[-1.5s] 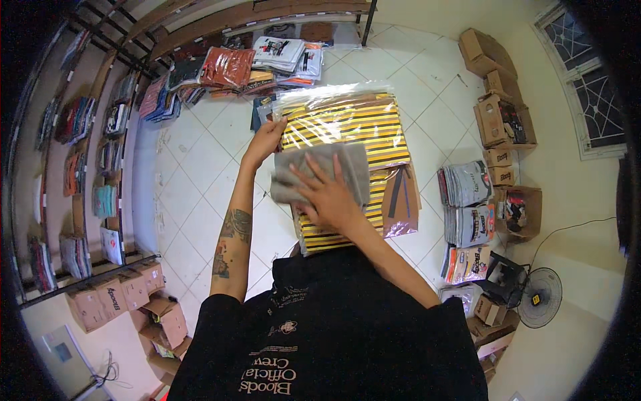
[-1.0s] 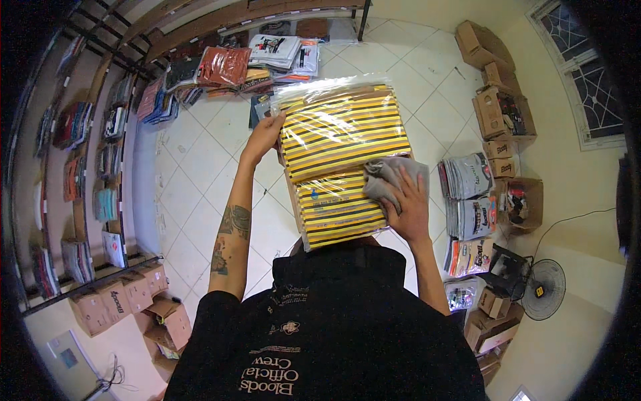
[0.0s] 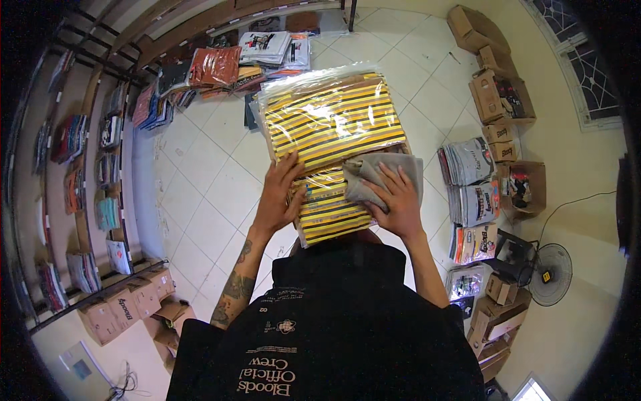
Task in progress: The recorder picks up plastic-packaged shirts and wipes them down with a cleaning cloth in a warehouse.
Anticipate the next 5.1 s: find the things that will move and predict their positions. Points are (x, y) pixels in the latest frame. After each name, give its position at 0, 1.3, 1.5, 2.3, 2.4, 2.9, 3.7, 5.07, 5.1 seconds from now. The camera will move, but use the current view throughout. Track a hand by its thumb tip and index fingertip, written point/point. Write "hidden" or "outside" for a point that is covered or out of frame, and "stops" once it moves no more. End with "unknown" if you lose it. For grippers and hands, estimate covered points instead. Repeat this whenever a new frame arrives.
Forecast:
grey cleaning cloth: (384, 178) (339, 196) (343, 200) (402, 174) (411, 177) (432, 187) (412, 138) (328, 135) (323, 139)
left hand: (301, 186)/(300, 162) (309, 197)/(302, 164) (306, 192)/(303, 163) (302, 205)/(307, 184) (309, 231)/(314, 205) (315, 233)/(330, 219) (283, 130)/(283, 136) (281, 136)/(278, 136) (281, 138)/(277, 136)
right hand: (366, 207)/(360, 184) (330, 229)/(319, 214) (338, 237)/(327, 223) (400, 189)/(403, 174) (407, 186)/(413, 173) (446, 184)/(436, 180) (403, 163)/(409, 146) (313, 159)/(305, 137) (310, 165)/(300, 144)

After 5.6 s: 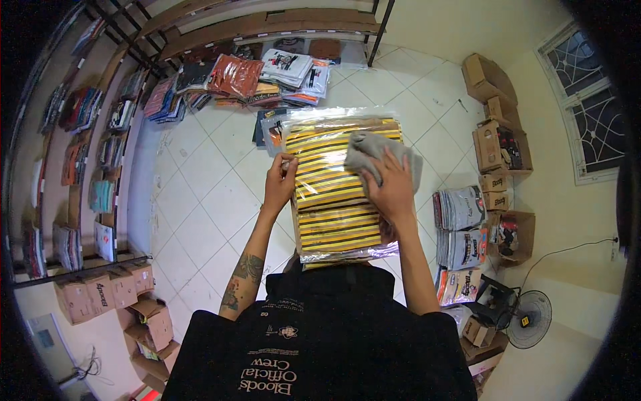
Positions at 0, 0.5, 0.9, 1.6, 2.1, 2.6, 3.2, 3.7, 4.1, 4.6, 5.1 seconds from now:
grey cleaning cloth: (383, 160) (331, 174) (376, 168) (327, 179) (386, 160) (331, 175) (393, 169) (408, 185) (418, 198) (342, 228) (345, 228)
left hand: (296, 161)/(295, 162) (296, 167)/(293, 160) (295, 160)/(295, 161) (299, 174)/(295, 159) (297, 159)/(298, 160) (296, 165)/(296, 158) (294, 159)/(297, 159) (294, 158)/(297, 158) (304, 191)/(301, 170) (307, 214)/(319, 187) (315, 241)/(316, 188)
right hand: (361, 173)/(366, 158) (313, 196)/(310, 179) (357, 184)/(362, 171) (310, 205)/(306, 189) (364, 166)/(371, 156) (304, 195)/(305, 179) (374, 177)/(382, 166) (402, 187)/(410, 177) (408, 210)/(417, 195) (331, 261)/(326, 245) (343, 256)/(337, 242)

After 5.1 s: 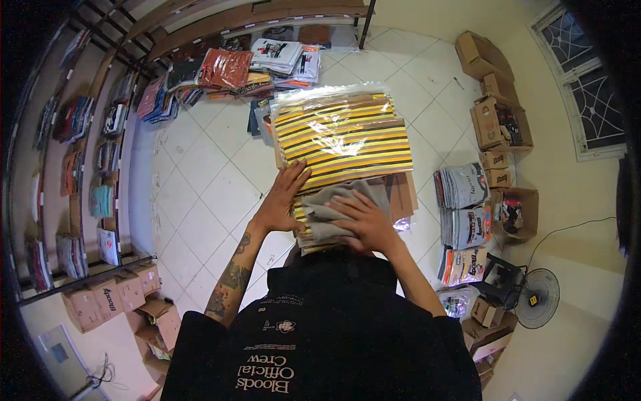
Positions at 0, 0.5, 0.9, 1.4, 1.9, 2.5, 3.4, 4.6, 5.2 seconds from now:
grey cleaning cloth: (343, 209) (389, 196) (330, 210) (390, 196) (348, 206) (383, 198) (339, 210) (410, 202) (419, 216)
right hand: (343, 238)/(335, 223) (379, 218)/(381, 204) (316, 241)/(308, 227) (380, 217)/(379, 207) (336, 232)/(330, 218) (374, 220)/(374, 207) (336, 238)/(327, 224) (408, 201)/(410, 191) (428, 210)/(423, 208)

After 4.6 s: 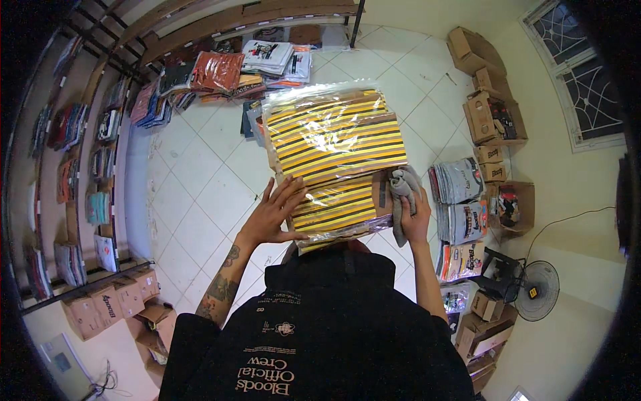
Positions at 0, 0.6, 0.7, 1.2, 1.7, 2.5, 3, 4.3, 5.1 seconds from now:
grey cleaning cloth: (405, 197) (414, 212) (416, 216) (424, 214) (427, 207) (346, 150) (380, 135) (329, 142) (387, 136)
left hand: (306, 239)/(305, 187) (297, 234)/(314, 210) (294, 228)/(312, 210) (308, 213)/(319, 201) (294, 164)/(297, 162) (288, 162)/(286, 161) (290, 156)/(289, 159) stops
right hand: (403, 197)/(404, 187) (423, 206)/(418, 204) (426, 210)/(421, 208) (435, 210)/(428, 208) (436, 206)/(434, 201) (346, 173)/(343, 161) (370, 155)/(373, 141) (329, 165)/(326, 146) (384, 154)/(385, 141)

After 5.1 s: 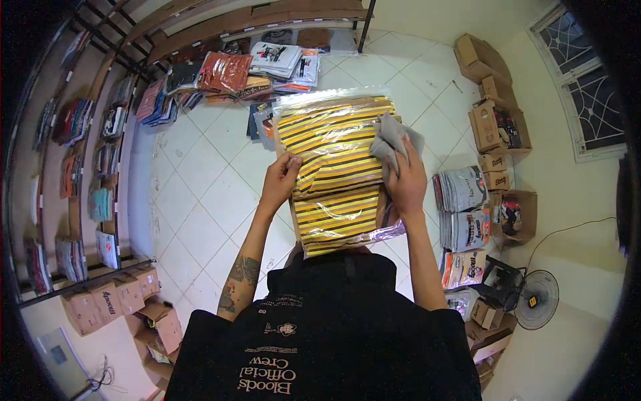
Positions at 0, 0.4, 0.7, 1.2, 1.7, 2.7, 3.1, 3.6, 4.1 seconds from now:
grey cleaning cloth: (396, 145) (340, 158) (314, 170) (394, 148) (347, 178) (393, 205) (319, 224) (389, 212) (346, 215)
left hand: (300, 159)/(299, 166) (298, 160)/(299, 164) (303, 172)/(296, 159) (300, 159)/(300, 165) stops
right hand: (393, 162)/(394, 150) (333, 178)/(330, 161) (316, 188)/(312, 178) (390, 169)/(392, 154) (345, 203)/(338, 191) (382, 223)/(384, 209) (318, 253)/(312, 244) (387, 233)/(386, 226) (337, 244)/(331, 232)

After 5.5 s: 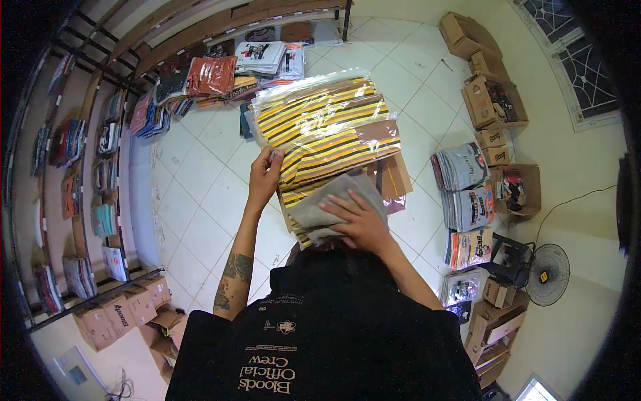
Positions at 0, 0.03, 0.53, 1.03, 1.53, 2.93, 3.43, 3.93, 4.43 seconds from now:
grey cleaning cloth: (338, 206) (342, 205) (408, 189) (429, 203) (434, 202) (414, 184) (413, 184) (414, 192) (422, 188)
stack of bagged yellow striped shirts: (330, 156) (330, 156) (329, 159) (333, 161) (332, 159) (327, 160) (322, 155) (312, 143) (297, 133)
left hand: (282, 152)/(285, 155) (282, 152)/(285, 155) (287, 158)/(266, 137) (292, 164)/(279, 137) (301, 229)/(300, 209) (308, 179)/(298, 165) (308, 177)/(305, 158) (296, 166)/(291, 142) (293, 157)/(262, 114)
right hand: (339, 239)/(332, 230) (346, 236)/(339, 229) (409, 208)/(410, 197) (433, 204)/(436, 198) (438, 201)/(440, 196) (422, 160)/(416, 163) (422, 163)/(418, 167) (427, 174)/(423, 174) (431, 170)/(425, 170)

